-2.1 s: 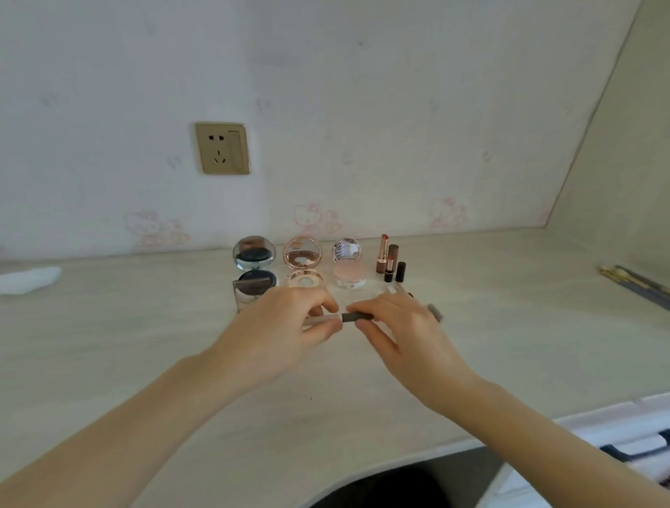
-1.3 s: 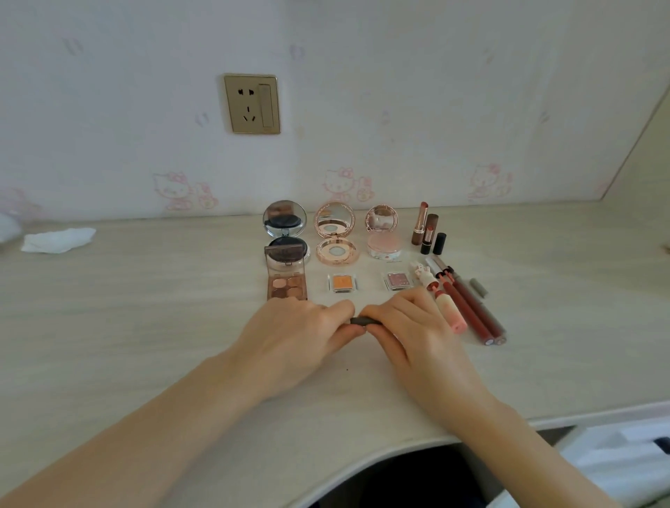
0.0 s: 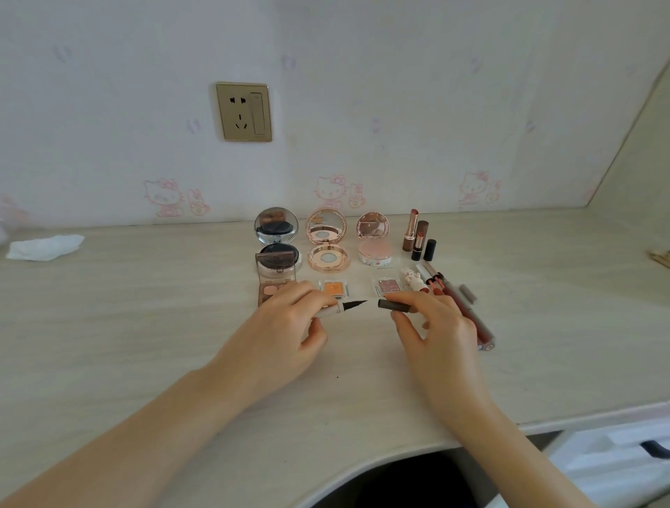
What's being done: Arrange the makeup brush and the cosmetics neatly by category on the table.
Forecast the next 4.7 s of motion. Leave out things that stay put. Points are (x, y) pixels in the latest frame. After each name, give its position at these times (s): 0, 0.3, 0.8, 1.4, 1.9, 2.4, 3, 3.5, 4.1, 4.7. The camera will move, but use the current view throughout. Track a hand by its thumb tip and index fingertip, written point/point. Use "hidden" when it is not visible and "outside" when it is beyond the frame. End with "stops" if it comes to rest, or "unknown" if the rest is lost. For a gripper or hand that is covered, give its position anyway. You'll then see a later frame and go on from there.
white liquid eyeliner pen: (328, 311) (325, 295) (381, 292) (485, 297) (485, 317) (474, 309) (470, 310) (461, 300) (451, 288) (451, 288)
dark gray eyeliner cap: (394, 306) (400, 300) (471, 275) (524, 285) (508, 289) (488, 288) (480, 288) (480, 288) (480, 288) hidden
left hand: (313, 321)/(333, 305) (321, 302)/(335, 288) (396, 294)/(413, 296) (525, 325)/(508, 277) (530, 327)/(508, 302) (515, 319)/(498, 309) (507, 312)/(493, 298) (538, 299)/(535, 284) (636, 298)/(633, 291) outside
right hand: (394, 313)/(385, 293) (397, 304)/(393, 286) (466, 282)/(464, 272) (521, 290)/(518, 271) (509, 296)/(504, 276) (488, 290)/(480, 273) (491, 286)/(482, 271) (573, 302)/(555, 280) outside outside

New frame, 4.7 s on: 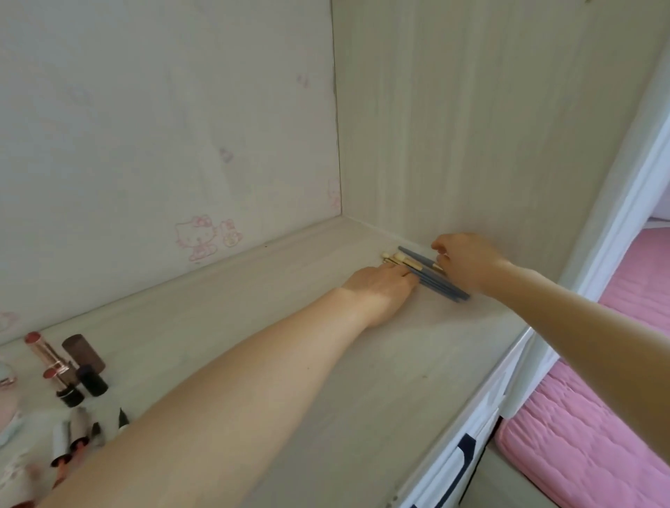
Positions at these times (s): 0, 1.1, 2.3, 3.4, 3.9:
bunch of thin gray makeup brushes: (421, 279) (412, 285) (377, 309) (349, 286) (338, 291)
pair of thick gray makeup brushes: (434, 268) (437, 278) (435, 277) (435, 281) (431, 282)
left hand: (411, 282)/(421, 269) (389, 284)/(406, 276) (370, 297)/(386, 296) (349, 291)/(345, 282) (326, 299)/(330, 288)
right hand: (442, 251)/(436, 244) (421, 273)/(432, 272) (424, 265)/(419, 260) (428, 275)/(433, 273) (424, 282)/(428, 286)

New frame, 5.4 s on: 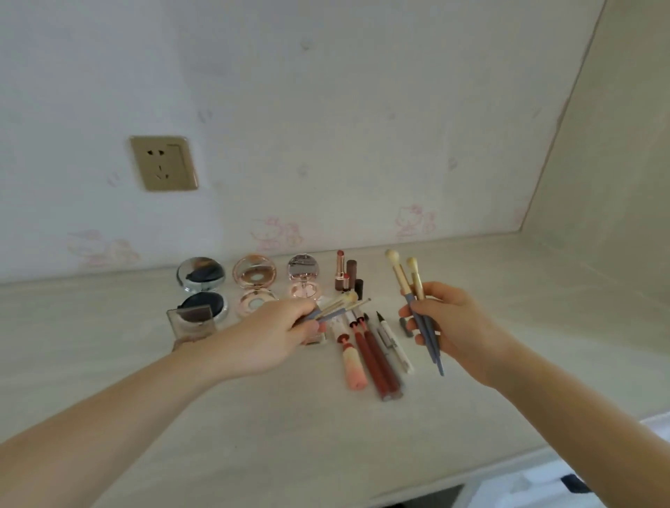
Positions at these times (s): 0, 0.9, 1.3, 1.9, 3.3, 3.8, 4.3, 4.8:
bunch of thin gray makeup brushes: (310, 315) (221, 410) (234, 426) (224, 433) (222, 432) (219, 433) (224, 423) (228, 400)
pair of thick gray makeup brushes: (419, 311) (305, 364) (320, 374) (285, 367) (241, 388) (227, 402) (229, 405) (230, 385)
left hand: (320, 319)/(311, 338) (225, 434)/(234, 422) (255, 429)/(261, 401) (217, 449)/(227, 427) (214, 427)/(225, 410) (206, 416)/(221, 389) (218, 421)/(237, 386) (212, 418)/(228, 384)
right hand: (411, 303)/(400, 298) (294, 360)/(283, 350) (303, 366)/(299, 346) (277, 352)/(254, 362) (265, 378)/(261, 366) (262, 391)/(244, 384) (260, 421)/(246, 383) (257, 397)/(243, 360)

